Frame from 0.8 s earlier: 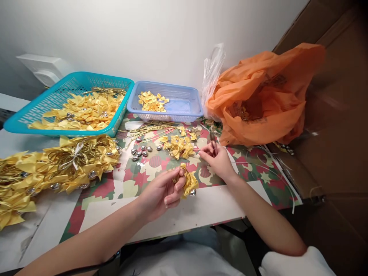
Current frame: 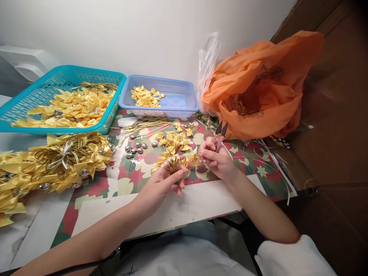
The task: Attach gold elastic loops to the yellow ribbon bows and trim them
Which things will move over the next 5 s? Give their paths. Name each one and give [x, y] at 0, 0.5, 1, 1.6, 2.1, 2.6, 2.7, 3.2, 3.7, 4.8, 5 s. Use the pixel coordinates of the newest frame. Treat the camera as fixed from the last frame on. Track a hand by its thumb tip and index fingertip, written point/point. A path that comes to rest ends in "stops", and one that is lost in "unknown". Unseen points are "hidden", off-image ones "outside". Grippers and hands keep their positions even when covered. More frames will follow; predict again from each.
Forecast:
bunch of yellow bows with gold loops: [173, 163] [174, 163] [174, 166] [178, 175] [169, 163] [168, 163] [169, 163] [167, 164] [163, 164] stops
pink thread snips: [220, 136] [219, 137] [204, 169] [196, 146] [215, 130] [213, 135] [213, 136] [209, 150] [189, 171] [191, 167] [191, 167]
yellow ribbon bow with gold loop: [193, 160] [194, 161] [188, 175] hidden hidden hidden hidden hidden hidden hidden hidden
yellow ribbon bow with gold loop: hidden hidden hidden [179, 146] [185, 153] [184, 163] [183, 164] [180, 173] [178, 167] stops
left hand: [188, 170]/[187, 171] [188, 171]/[188, 171] [190, 174]/[187, 181] [180, 169]/[179, 183] [182, 163]/[183, 172] [183, 165]/[181, 173] [183, 166]/[180, 174] [187, 171]/[182, 171] [187, 175]/[180, 174] [184, 174]/[178, 176] [184, 173]/[178, 177]
right hand: [201, 151]/[213, 150] [200, 152]/[213, 152] [190, 169]/[203, 174] [184, 142]/[191, 147] [194, 149]/[207, 146] [193, 161]/[206, 153] [192, 163]/[205, 154] [186, 181]/[203, 165] [189, 174]/[201, 173] unknown

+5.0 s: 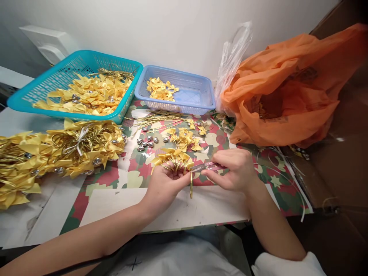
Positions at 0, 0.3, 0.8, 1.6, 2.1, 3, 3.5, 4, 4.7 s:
bunch of yellow bows with gold loops: [173, 162] [173, 162] [172, 162] [178, 161] [175, 160] [173, 161] [175, 161] [175, 164] [197, 193]
pink thread snips: [204, 168] [204, 168] [204, 168] [212, 154] [207, 164] [207, 165] [214, 167] [212, 159] [208, 129]
yellow ribbon bow with gold loop: [189, 166] [189, 166] [189, 165] [193, 169] [188, 165] [189, 170] [196, 175] [193, 172] hidden
left hand: [196, 174]/[189, 177] [196, 174]/[188, 176] [195, 175]/[188, 177] [194, 166]/[189, 171] [195, 168]/[185, 172] [192, 166]/[183, 170] [198, 175]/[192, 172] [202, 180]/[191, 178] [204, 180]/[195, 195]
right hand: [202, 169]/[223, 173] [202, 168]/[223, 174] [201, 168]/[222, 174] [209, 157]/[223, 162] [202, 169]/[222, 170] [204, 168]/[222, 171] [196, 173]/[216, 175] [198, 167]/[219, 169] [215, 137]/[211, 139]

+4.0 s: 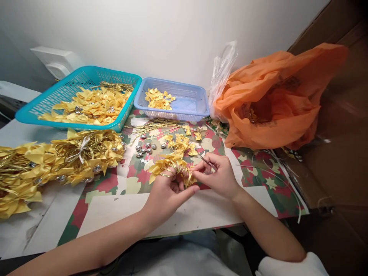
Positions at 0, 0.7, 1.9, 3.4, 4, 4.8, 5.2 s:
bunch of yellow bows with gold loops: [172, 169] [193, 196] [176, 167] stops
pink thread snips: [207, 163] [204, 135] [221, 163] [199, 167] [199, 167] [199, 166] [202, 160]
yellow ribbon bow with gold loop: [198, 136] [201, 137] [190, 172] [190, 177] [190, 176] [190, 177] [189, 171]
left hand: [198, 183]/[188, 182] [200, 183]/[192, 198] [192, 172]/[187, 175] [194, 175]/[188, 176] [193, 175]/[187, 176] [193, 175]/[187, 176] [186, 167]/[186, 173]
right hand: [195, 172]/[213, 172] [211, 142]/[207, 144] [212, 169]/[221, 170] [198, 167]/[212, 174] [198, 168]/[212, 175] [198, 167]/[213, 175] [203, 160]/[213, 170]

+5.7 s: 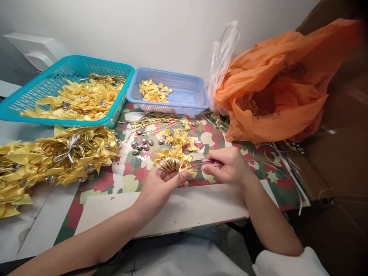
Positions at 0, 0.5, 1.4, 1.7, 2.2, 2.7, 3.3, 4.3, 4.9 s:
bunch of yellow bows with gold loops: [170, 163] [171, 162] [171, 163] [171, 162] [173, 161] [180, 168] [186, 169] [174, 160] [175, 164]
pink thread snips: [202, 163] [202, 164] [202, 166] [216, 151] [226, 139] [216, 142] [195, 151] [233, 136] [227, 147]
yellow ribbon bow with gold loop: [187, 170] [188, 171] [188, 171] [189, 171] [198, 163] [193, 169] hidden hidden hidden
yellow ribbon bow with gold loop: hidden hidden hidden hidden hidden hidden hidden [196, 155] [193, 171]
left hand: [190, 171]/[185, 170] [192, 171]/[186, 168] [193, 173]/[187, 167] [191, 170]/[187, 169] [185, 163]/[187, 169] [194, 172]/[188, 176] [186, 169]/[185, 172] [188, 165]/[186, 165] [194, 175]/[184, 178]
right hand: [200, 166]/[217, 169] [197, 168]/[215, 170] [198, 168]/[215, 171] [211, 158]/[224, 160] [199, 157]/[219, 154] [193, 161]/[214, 156] [196, 153]/[197, 155] [206, 151]/[221, 151] [195, 166]/[213, 163]

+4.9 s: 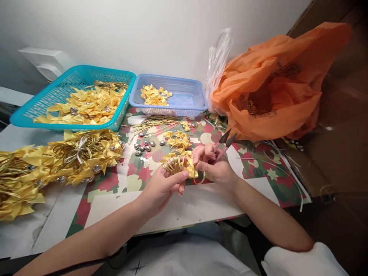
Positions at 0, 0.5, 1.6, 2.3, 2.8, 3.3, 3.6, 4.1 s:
bunch of yellow bows with gold loops: [176, 163] [177, 163] [184, 166] [181, 165] [179, 162] [178, 166] [175, 165] [194, 192]
pink thread snips: [224, 145] [225, 144] [248, 130] [226, 131] [219, 130] [219, 153] [213, 151] [243, 138]
yellow ribbon bow with gold loop: [193, 169] [192, 167] [219, 145] [212, 148] [204, 155] [195, 184] [191, 188] [219, 171]
left hand: [194, 172]/[185, 176] [192, 172]/[187, 171] [188, 175]/[205, 170] [183, 169]/[197, 168] [185, 167]/[180, 167] [195, 172]/[197, 179] [207, 185]/[195, 180] [199, 176]/[186, 191]
right hand: [194, 164]/[212, 161] [196, 160]/[212, 159] [222, 138]/[235, 143] [215, 140]/[223, 139] [207, 145]/[216, 144] [202, 183]/[216, 169] [198, 187]/[212, 170] [225, 166]/[238, 157]

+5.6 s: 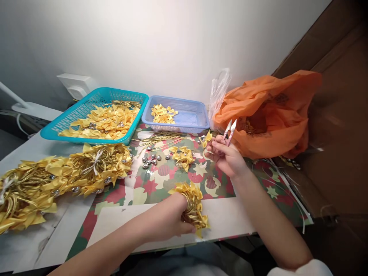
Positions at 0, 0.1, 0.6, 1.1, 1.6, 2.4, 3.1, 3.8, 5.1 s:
bunch of yellow bows with gold loops: [192, 205] [193, 206] [202, 194] [186, 179] [187, 180] [176, 175] [178, 181] [185, 185] [178, 177]
pink thread snips: [229, 133] [230, 136] [230, 164] [237, 171] [245, 152] [222, 164] [211, 182] [221, 154] [218, 170]
yellow ribbon bow with gold loop: [206, 140] [208, 143] [193, 180] [197, 182] [204, 180] hidden hidden hidden hidden
yellow ribbon bow with gold loop: hidden hidden hidden hidden hidden hidden hidden [192, 157] [195, 181]
left hand: [197, 230]/[186, 227] [198, 232]/[188, 229] [191, 176]/[196, 199] [200, 188]/[194, 193] [200, 189]/[197, 192] [193, 179]/[189, 176] [195, 184]/[188, 193] [193, 181]/[194, 184] [193, 181]/[189, 177]
right hand: [211, 143]/[223, 145] [213, 146]/[223, 148] [203, 174]/[222, 175] [207, 176]/[225, 180] [215, 169]/[231, 169] [196, 183]/[217, 178] [192, 185]/[212, 182] [198, 155]/[217, 163] [195, 168]/[213, 179]

